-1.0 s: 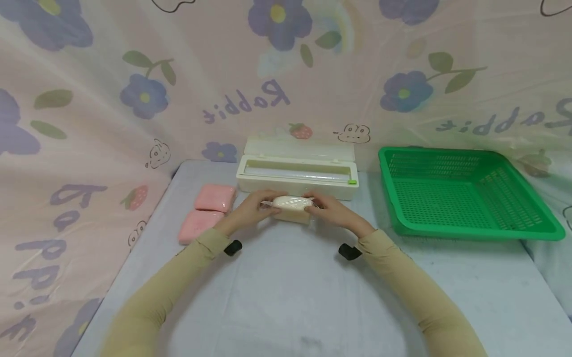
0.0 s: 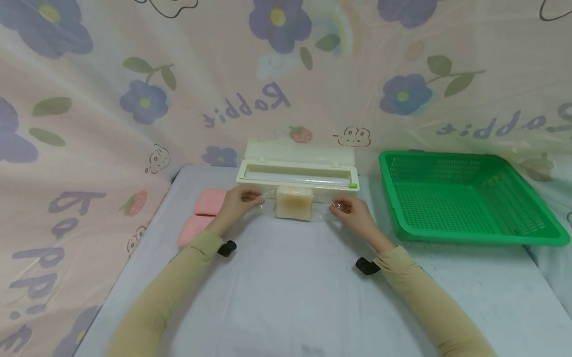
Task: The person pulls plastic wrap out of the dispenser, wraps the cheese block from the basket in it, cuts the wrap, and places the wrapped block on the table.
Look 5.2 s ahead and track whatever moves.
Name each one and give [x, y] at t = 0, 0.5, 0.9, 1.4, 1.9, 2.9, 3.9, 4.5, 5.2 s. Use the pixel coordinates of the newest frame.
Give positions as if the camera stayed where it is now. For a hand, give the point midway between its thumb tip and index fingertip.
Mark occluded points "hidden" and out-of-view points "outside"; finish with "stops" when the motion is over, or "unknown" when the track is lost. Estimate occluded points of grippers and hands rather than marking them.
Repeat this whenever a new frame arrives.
small green slide cutter: [354, 185] [354, 185] [354, 185] [354, 185] [354, 185] [354, 185] [331, 183] [286, 180] [242, 176]
left hand: [265, 198] [255, 197] [254, 195] [258, 196] [255, 186] [360, 183] [335, 182] [291, 179] [247, 177]
right hand: [332, 206] [341, 206] [342, 204] [337, 203] [349, 202] [354, 182] stops

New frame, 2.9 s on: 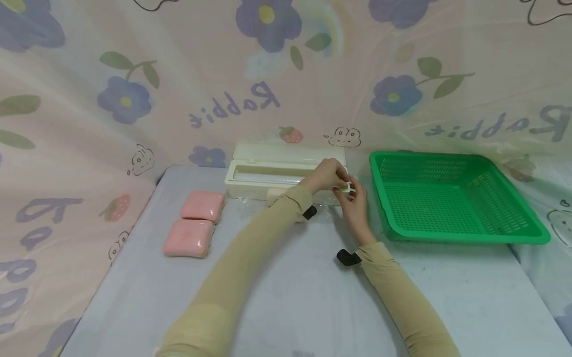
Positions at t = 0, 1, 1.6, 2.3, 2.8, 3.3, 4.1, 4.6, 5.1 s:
cream-colored cheese block: [278, 198] [278, 198] [278, 198] [278, 198] [278, 198] [278, 198] [288, 234] [290, 242] [290, 242]
sheet of clear plastic wrap: [273, 201] [273, 201] [273, 201] [273, 201] [280, 205] [282, 206] [288, 232] [294, 243] [295, 243]
small green slide cutter: [345, 186] [322, 184] [277, 181] [231, 178] stops
left hand: [351, 184] [326, 183] [281, 181] [236, 178] [226, 177] [250, 198] [258, 224] [253, 229] [260, 250]
right hand: [345, 183] [347, 181] [347, 182] [349, 182] [348, 188] [329, 202] [327, 232] [342, 227] [315, 207]

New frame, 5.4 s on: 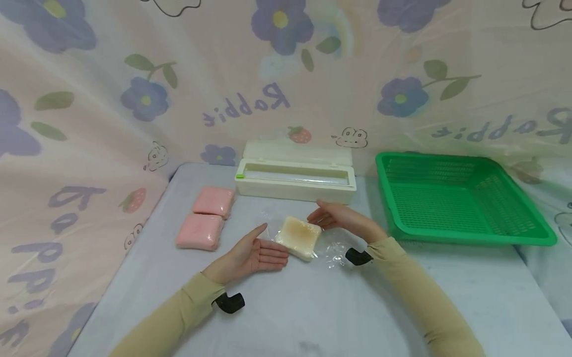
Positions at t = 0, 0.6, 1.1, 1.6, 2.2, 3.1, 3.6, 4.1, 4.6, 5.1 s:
sheet of clear plastic wrap: [302, 240] [297, 242] [296, 242] [296, 238] [297, 237] [295, 232] stops
left hand: [279, 239] [274, 219] [281, 225] [283, 227] [283, 229] [283, 228] [283, 228] [283, 228] [283, 228] [285, 218]
right hand: [316, 212] [321, 231] [318, 256] [301, 267] [290, 271] [294, 258] [300, 235] [303, 230] [297, 250] [299, 248]

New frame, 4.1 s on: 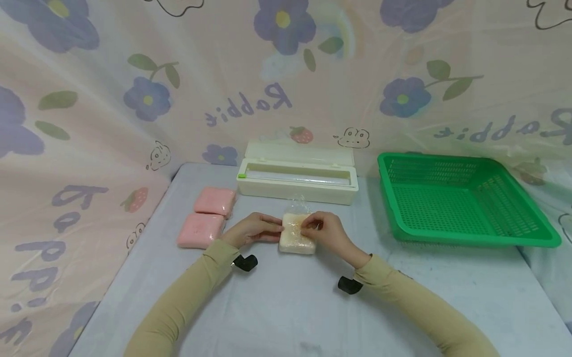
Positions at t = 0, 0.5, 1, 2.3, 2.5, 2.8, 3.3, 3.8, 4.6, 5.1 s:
sheet of clear plastic wrap: [298, 230] [297, 229] [298, 228] [304, 242] [302, 243] [305, 238] [304, 237] stops
left hand: [284, 228] [285, 228] [287, 218] [297, 230] [288, 220] [293, 222] [294, 227] stops
right hand: [304, 230] [298, 250] [300, 248] [315, 213] [315, 224] [304, 264] [295, 272] [299, 249] [311, 226] [299, 266]

